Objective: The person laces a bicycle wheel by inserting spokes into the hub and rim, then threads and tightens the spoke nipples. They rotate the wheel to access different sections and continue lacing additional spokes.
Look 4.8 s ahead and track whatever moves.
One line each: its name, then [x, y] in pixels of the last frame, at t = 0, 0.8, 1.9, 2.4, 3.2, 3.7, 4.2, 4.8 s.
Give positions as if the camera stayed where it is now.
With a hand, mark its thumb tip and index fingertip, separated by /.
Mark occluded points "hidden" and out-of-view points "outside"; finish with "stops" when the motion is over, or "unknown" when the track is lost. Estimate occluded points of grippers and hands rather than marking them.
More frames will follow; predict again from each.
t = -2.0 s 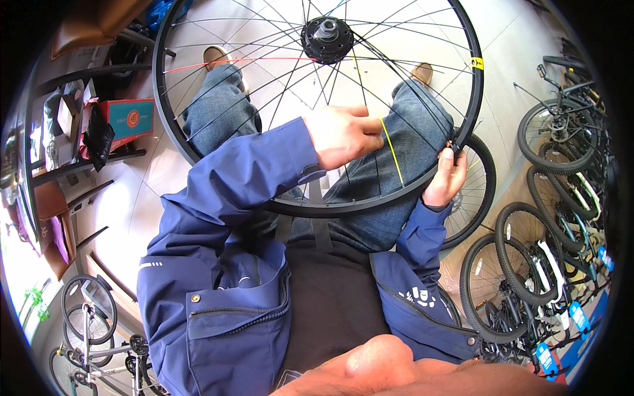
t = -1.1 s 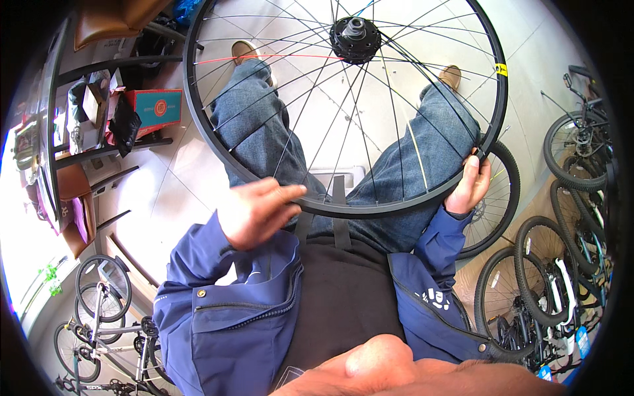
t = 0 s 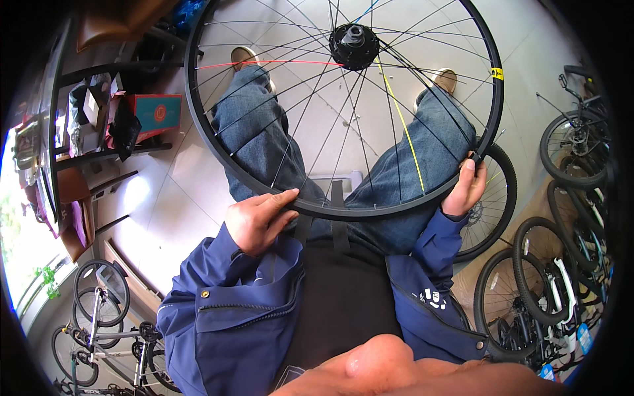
thin black spoke nipple tool: [490, 144] [490, 143] [428, 236] [400, 225] [400, 220] [397, 216] [402, 210] [404, 211]
left hand: [291, 217]/[295, 191] [344, 233]/[365, 213] [376, 181]/[395, 181] [382, 183]/[396, 181] [376, 174]/[396, 175] [376, 168]/[395, 172] [392, 167]/[400, 166] [399, 171]/[408, 169]
right hand: [470, 162]/[468, 153] [468, 160]/[467, 152] [444, 241]/[439, 231] [400, 239]/[402, 231] [400, 230]/[401, 226] [399, 228]/[400, 225] [401, 222]/[401, 221] [408, 222]/[408, 220]

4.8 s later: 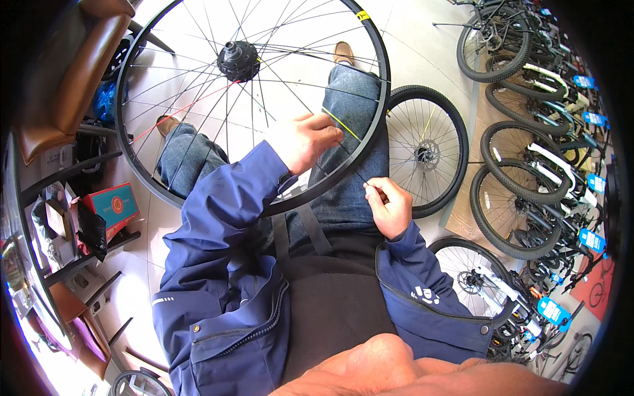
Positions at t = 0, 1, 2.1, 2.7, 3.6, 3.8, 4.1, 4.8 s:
left hand: [333, 144]/[339, 138] [333, 147]/[339, 140] [328, 147]/[338, 140] [321, 149]/[327, 143] [322, 148]/[325, 143] [323, 150]/[327, 143] [331, 163]/[346, 153] [331, 160]/[343, 152]

